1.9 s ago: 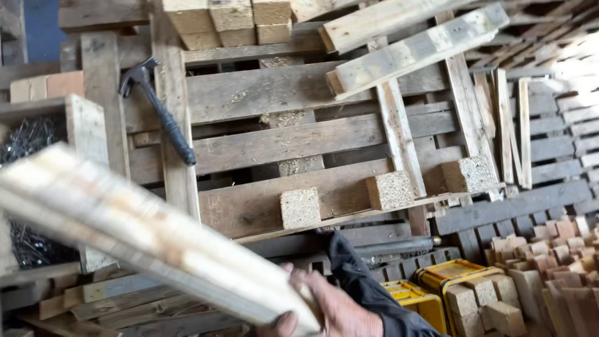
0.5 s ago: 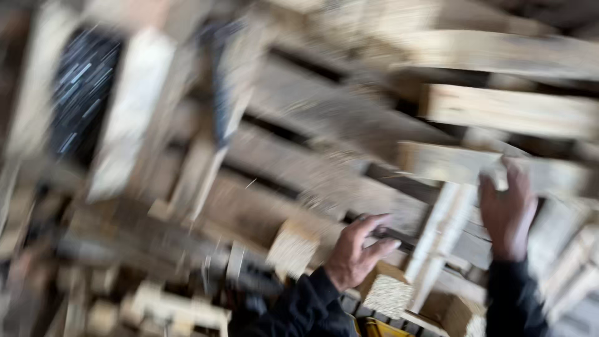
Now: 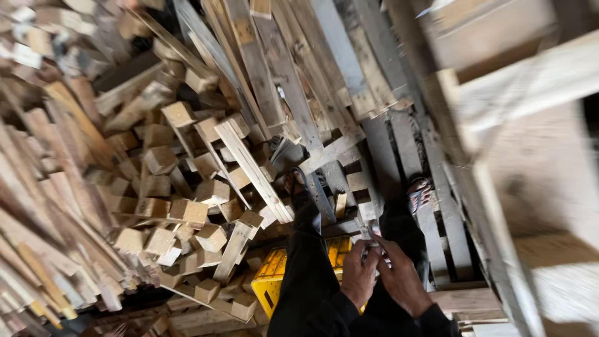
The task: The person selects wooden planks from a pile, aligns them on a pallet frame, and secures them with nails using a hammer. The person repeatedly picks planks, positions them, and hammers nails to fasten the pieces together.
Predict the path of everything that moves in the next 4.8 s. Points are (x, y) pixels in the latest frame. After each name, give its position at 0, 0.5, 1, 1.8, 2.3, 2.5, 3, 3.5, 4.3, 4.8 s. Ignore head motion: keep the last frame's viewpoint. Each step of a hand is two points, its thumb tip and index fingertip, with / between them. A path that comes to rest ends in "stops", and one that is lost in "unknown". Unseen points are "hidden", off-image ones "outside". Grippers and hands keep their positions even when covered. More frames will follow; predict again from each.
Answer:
bundle of weathered tan planks: hidden hidden (297, 113) (326, 114) (388, 111) (383, 105) (329, 114) (384, 109) (363, 122) (389, 121)
grey plank with pale ends: (339, 51) (339, 51) (339, 51) (339, 51) (339, 51) (339, 51) (339, 51) (357, 70) (323, 83) (307, 90)
left hand: (378, 247)/(380, 248) (317, 144)/(304, 144) (296, 136)/(319, 142) (316, 141)/(295, 140) (355, 110)/(329, 105) (352, 130)/(347, 122) (352, 183)/(353, 178) (389, 95)/(359, 82) (363, 161)/(359, 157) (376, 120)/(350, 103)
right hand: (381, 256)/(376, 233) (325, 140)/(332, 134) (309, 166)/(316, 154) (348, 182)/(357, 162) (379, 175)/(387, 159) (375, 172)/(380, 159) (351, 175)/(354, 156) (386, 168)/(392, 155) (369, 167)/(369, 157) (387, 184)/(404, 162)

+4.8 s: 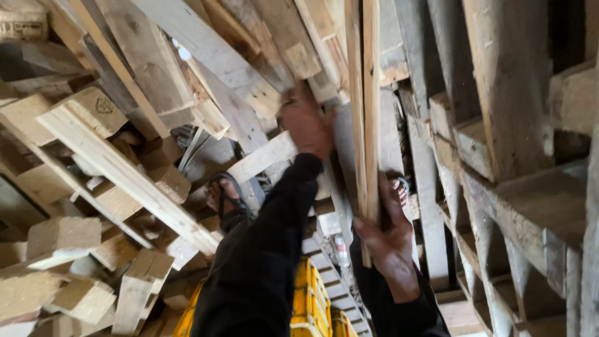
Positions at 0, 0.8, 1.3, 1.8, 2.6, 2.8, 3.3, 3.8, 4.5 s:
bundle of weathered tan planks: (365, 112) (367, 83) (324, 166) hidden outside outside outside hidden hidden
left hand: (335, 102)/(291, 73) (327, 160)/(311, 119) (303, 276)/(315, 249) outside unknown
right hand: (359, 220)/(383, 180) (375, 202)/(376, 161) (325, 320)/(342, 235) outside outside outside outside outside outside

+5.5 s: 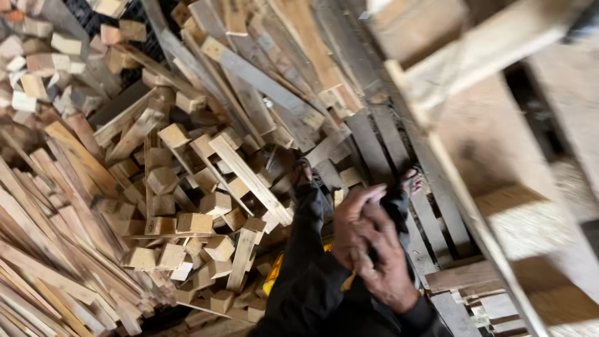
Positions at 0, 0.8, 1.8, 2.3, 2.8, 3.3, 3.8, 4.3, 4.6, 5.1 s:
bundle of golden planks: (304, 51) (327, 75) (300, 90) (308, 128) (303, 146) (218, 99) outside outside outside outside
left hand: (370, 215)/(369, 190) (316, 77)/(308, 76) (313, 109)/(318, 110) (326, 157)/(335, 162) (333, 220)/(347, 233) (324, 231)/(334, 212) outside/(591, 292) outside outside outside
right hand: (354, 249)/(353, 222) (332, 89)/(349, 78) (296, 130)/(316, 113) (323, 203)/(335, 190) (327, 241)/(340, 215) (304, 270)/(293, 244) outside outside outside outside

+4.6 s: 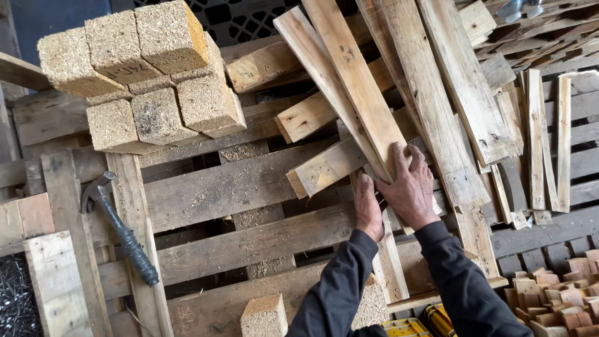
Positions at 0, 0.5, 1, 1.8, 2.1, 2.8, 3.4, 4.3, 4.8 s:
bundle of golden planks: (351, 89) (352, 101) (367, 90) (374, 105) stops
left hand: (362, 175)/(364, 168) (354, 140)/(331, 132) (364, 110)/(353, 110) (375, 199)/(370, 172) outside/(282, 311) outside outside outside/(193, 335) outside
right hand: (379, 176)/(399, 145) (392, 207)/(404, 174) (391, 200)/(401, 158) (389, 191)/(394, 164) (275, 336)/(259, 328) outside (188, 334)/(193, 322) (185, 322)/(181, 313) outside

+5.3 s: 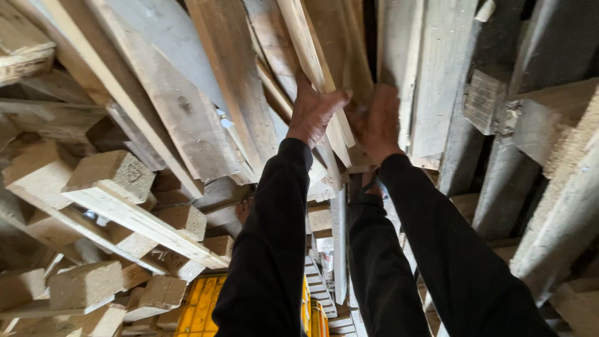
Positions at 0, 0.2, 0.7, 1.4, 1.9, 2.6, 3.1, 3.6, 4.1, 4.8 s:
bundle of light brown planks: (314, 66) (318, 54) (321, 73) (305, 256) outside hidden outside outside outside hidden
left hand: (354, 89)/(317, 68) (360, 84)/(309, 59) (333, 121)/(296, 98) (327, 309)/(297, 269) outside outside outside outside outside outside
right hand: (348, 106)/(374, 80) (351, 104)/(373, 77) (338, 151)/(349, 131) (329, 273)/(302, 250) outside outside outside outside outside outside

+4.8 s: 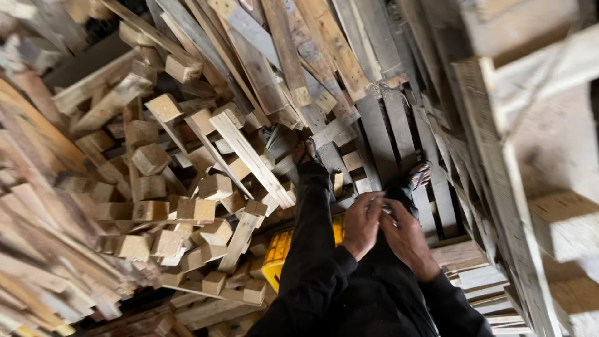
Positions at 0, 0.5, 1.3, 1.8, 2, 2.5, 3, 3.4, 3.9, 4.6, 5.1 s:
bundle of worn brown planks: (323, 61) (323, 61) (310, 66) (304, 72) (306, 74) (331, 72) (276, 86) (308, 87) (310, 83) (309, 85) (302, 87)
grey plank with pale ends: (257, 42) (257, 42) (257, 42) (257, 42) (257, 42) (257, 42) (293, 92) (273, 74) (266, 63) hidden hidden
knotty orange plank: (337, 47) (337, 47) (337, 47) (342, 49) (342, 53) (350, 64) stops
left hand: (380, 198)/(382, 191) (333, 145)/(333, 145) (340, 128)/(327, 121) (334, 121)/(322, 124) (335, 116)/(319, 119) (307, 96)/(290, 95) (278, 112)/(279, 117) (321, 128)/(318, 127) (309, 102)/(297, 90) (303, 111)/(315, 113) (332, 94)/(313, 103)
right hand: (384, 215)/(383, 203) (336, 112)/(338, 112) (328, 118)/(332, 110) (351, 79)/(365, 58) (342, 93)/(347, 85) (361, 105)/(362, 100) (309, 114)/(320, 107) (331, 108)/(335, 112) (339, 112)/(339, 104) (342, 104)/(322, 115) (320, 96)/(300, 109)

